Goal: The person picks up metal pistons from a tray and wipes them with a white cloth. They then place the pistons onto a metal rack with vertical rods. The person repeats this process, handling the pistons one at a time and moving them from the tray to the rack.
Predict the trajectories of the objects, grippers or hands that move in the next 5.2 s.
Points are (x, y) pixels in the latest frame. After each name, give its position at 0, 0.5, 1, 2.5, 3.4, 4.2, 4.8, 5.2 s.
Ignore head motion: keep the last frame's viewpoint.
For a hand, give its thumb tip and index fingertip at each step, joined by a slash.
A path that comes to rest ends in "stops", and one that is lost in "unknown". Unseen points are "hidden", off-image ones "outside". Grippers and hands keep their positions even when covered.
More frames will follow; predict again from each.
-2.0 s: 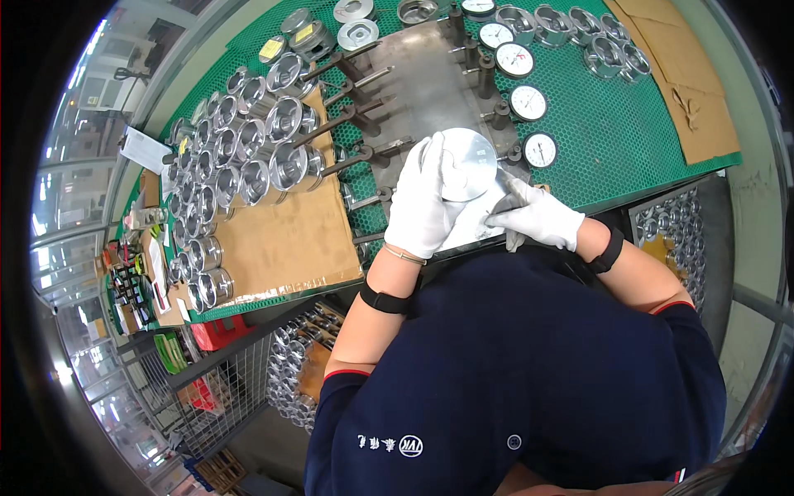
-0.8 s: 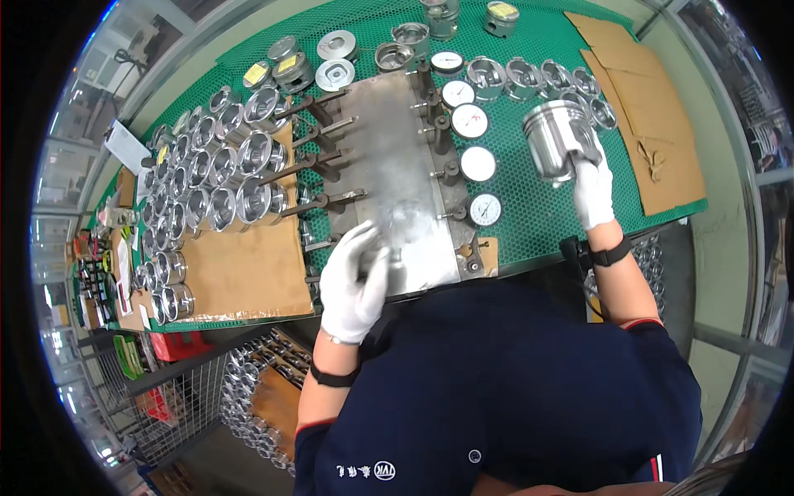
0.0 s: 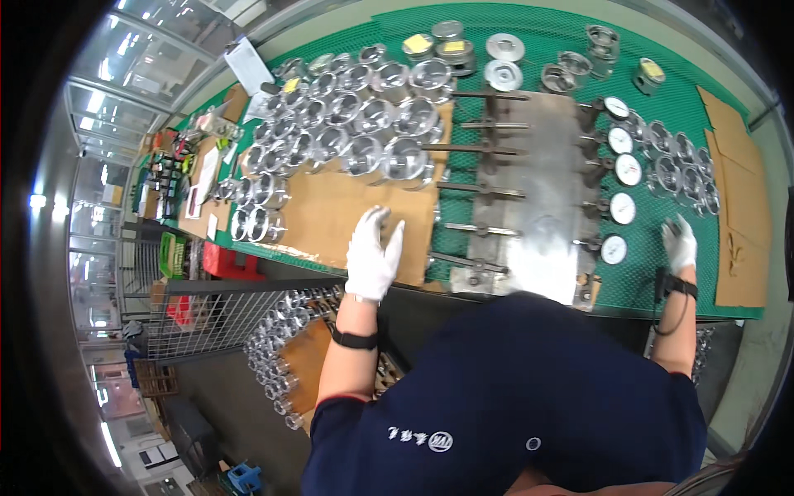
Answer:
shiny metal piston: (329, 145) hidden hidden hidden hidden (349, 257) (396, 261) (435, 288)
shiny metal piston: (299, 150) hidden hidden hidden hidden (300, 253) (338, 247) (353, 248)
shiny metal piston: (344, 109) hidden hidden hidden hidden (344, 212) (403, 209) (405, 210)
shiny metal piston: (310, 117) hidden hidden hidden hidden (304, 213) (355, 202) (360, 202)
left hand: (397, 230)/(382, 213) (339, 139)/(323, 113) (334, 150)/(333, 118) (335, 153)/(329, 129) (337, 157)/(328, 127) (341, 247)/(331, 226) (382, 252)/(377, 216) (447, 286)/(403, 255)
right hand: (680, 217)/(674, 213) (677, 311)/(668, 310) (607, 355)/(603, 358) (605, 346)/(598, 354) (591, 350)/(586, 356) (674, 301)/(674, 296) (673, 257)/(674, 247) (574, 276)/(570, 234)

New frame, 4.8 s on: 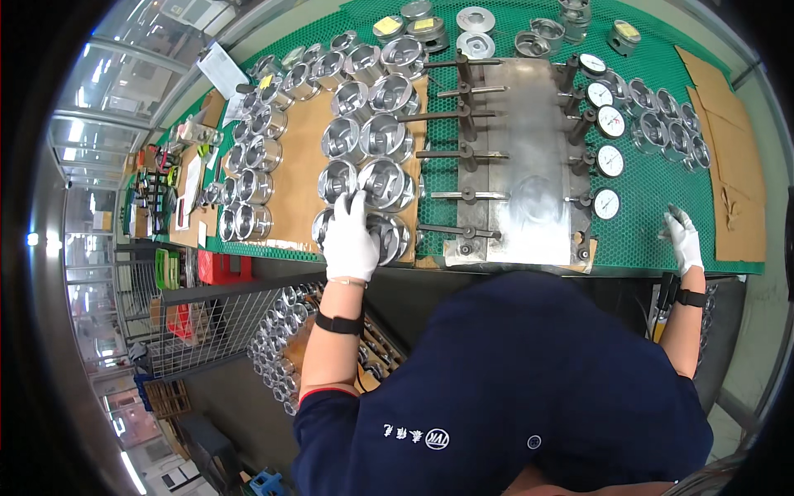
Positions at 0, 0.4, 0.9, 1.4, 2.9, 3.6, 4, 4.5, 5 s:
shiny metal piston: (385, 238) (422, 252) (544, 225) (542, 207) (679, 180) (616, 118) (622, 121) stops
shiny metal piston: (325, 231) (339, 229) (339, 229) (339, 229) (339, 229) (347, 244) (472, 223) (541, 214) (546, 196)
left hand: (370, 231)/(361, 194) (438, 252)/(387, 222) (508, 245)/(518, 185) (533, 230)/(539, 172) (435, 187)/(400, 156) (359, 226)/(345, 243) (432, 208)/(440, 204) (527, 239)/(528, 182) (544, 226)/(539, 163)
right hand: (669, 213)/(669, 203) (569, 232)/(560, 189) (546, 251)/(547, 183) (551, 250)/(560, 208) (679, 198)/(677, 179) (620, 131)/(616, 130) (585, 221)/(582, 161) (541, 233)/(540, 177) (545, 252)/(560, 212)

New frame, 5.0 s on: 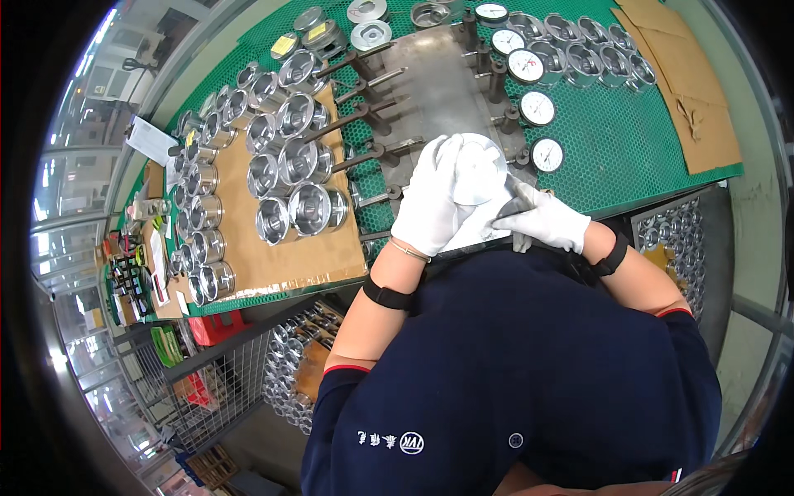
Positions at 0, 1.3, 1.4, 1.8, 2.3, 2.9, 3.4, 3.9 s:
shiny metal piston: (474, 170) (623, 126) (629, 119) (650, 111) (659, 103) stops
shiny metal piston: (316, 208) (316, 208) (316, 208) (313, 206) (321, 267) (473, 195) (474, 191) (474, 168)
left hand: (486, 199)/(458, 136) (377, 177)/(340, 155) (367, 184)/(329, 165) (334, 198)/(303, 193) (308, 245)/(314, 253) (437, 233)/(430, 212) (475, 217)/(450, 151) (484, 196)/(446, 129)
right hand: (496, 226)/(503, 177) (633, 138)/(623, 118) (638, 135)/(629, 120) (650, 120)/(646, 119) (647, 112)/(646, 102) (486, 231)/(465, 148) (504, 225)/(498, 162) (500, 226)/(504, 176)

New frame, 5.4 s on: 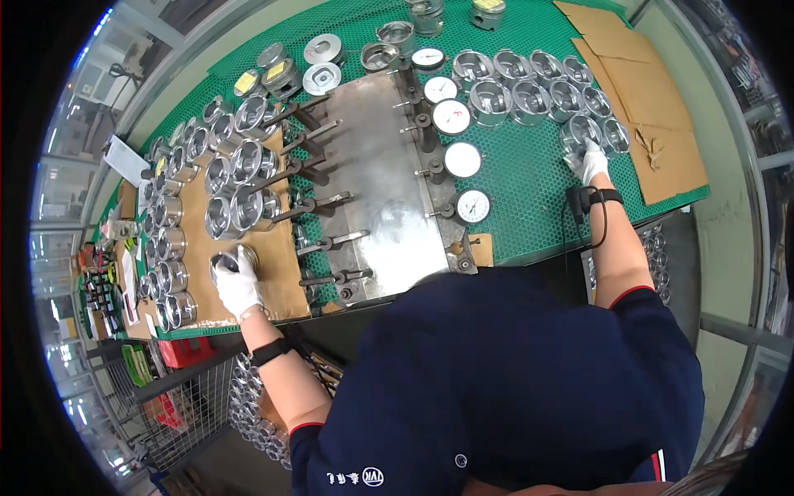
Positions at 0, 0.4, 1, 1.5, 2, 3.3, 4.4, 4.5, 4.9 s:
shiny metal piston: (233, 264) (257, 293) (394, 243) (403, 222) (401, 218) (549, 138) stops
shiny metal piston: (254, 207) (254, 207) (254, 207) (254, 207) (254, 207) (264, 212) (263, 292) (265, 296) (363, 282)
shiny metal piston: (253, 162) (253, 162) (253, 162) (253, 162) (253, 162) (253, 167) (249, 243) stops
shiny metal piston: (221, 217) (221, 217) (221, 217) (221, 217) (221, 217) (218, 224) (216, 293) (225, 292) (225, 292)
shiny metal piston: (220, 175) (220, 175) (220, 175) (220, 175) (220, 175) (218, 180) (213, 250) stops
left hand: (242, 249)/(224, 258) (224, 288)/(245, 272) (390, 279)/(360, 222) (412, 249)/(380, 191) (412, 245)/(378, 185) (254, 207)/(232, 181) (252, 291)/(239, 263) (258, 299)/(243, 273) (336, 291)/(301, 263)
right hand: (582, 137)/(577, 143) (517, 153)/(518, 125) (414, 268)/(390, 203) (427, 273)/(436, 226) (426, 274)/(436, 225) (555, 142)/(550, 149) (536, 139)/(535, 125) (508, 145)/(504, 124) (381, 335)/(334, 222)

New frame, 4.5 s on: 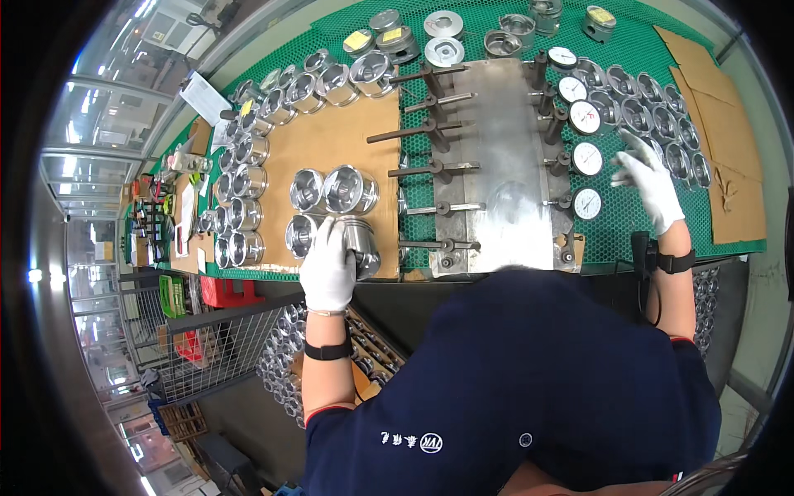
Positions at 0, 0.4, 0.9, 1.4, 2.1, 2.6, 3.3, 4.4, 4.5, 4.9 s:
shiny metal piston: (354, 247) (485, 251) (517, 220) (521, 204) (520, 201) (588, 232) (609, 152) stops
shiny metal piston: (350, 191) (350, 191) (350, 191) (350, 191) (350, 191) (350, 191) (352, 188) (516, 222) (518, 223) (521, 205)
left hand: (348, 248)/(340, 219) (469, 250)/(454, 212) (510, 253)/(507, 184) (517, 230)/(509, 166) (518, 227)/(508, 162) (518, 223)/(514, 185) (369, 180)/(353, 182) (503, 244)/(497, 188) (511, 244)/(508, 183) (524, 234)/(519, 166)
right hand: (623, 155)/(619, 136) (496, 304)/(478, 183) (523, 245)/(523, 179) (533, 253)/(541, 211) (530, 256)/(542, 211) (611, 224)/(604, 178) (606, 161)/(598, 166) (525, 249)/(520, 179) (525, 244)/(522, 179) (531, 257)/(541, 217)

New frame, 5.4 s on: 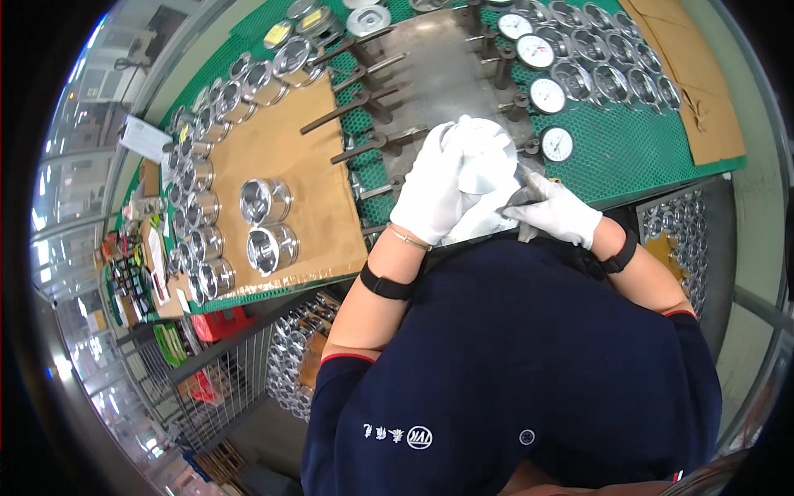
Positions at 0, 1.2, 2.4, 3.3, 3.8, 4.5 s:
shiny metal piston: (483, 156) (481, 158) (562, 203) (566, 218) (563, 201) (548, 195)
left hand: (486, 190)/(468, 117) (481, 184)/(468, 115) (540, 221)/(543, 126) (534, 220)/(551, 132) (497, 185)/(487, 109) (494, 195)/(475, 104)
right hand: (508, 211)/(511, 163) (514, 213)/(489, 189) (580, 193)/(570, 106) (650, 132)/(536, 121) (623, 229)/(605, 140) (560, 251)/(623, 155)

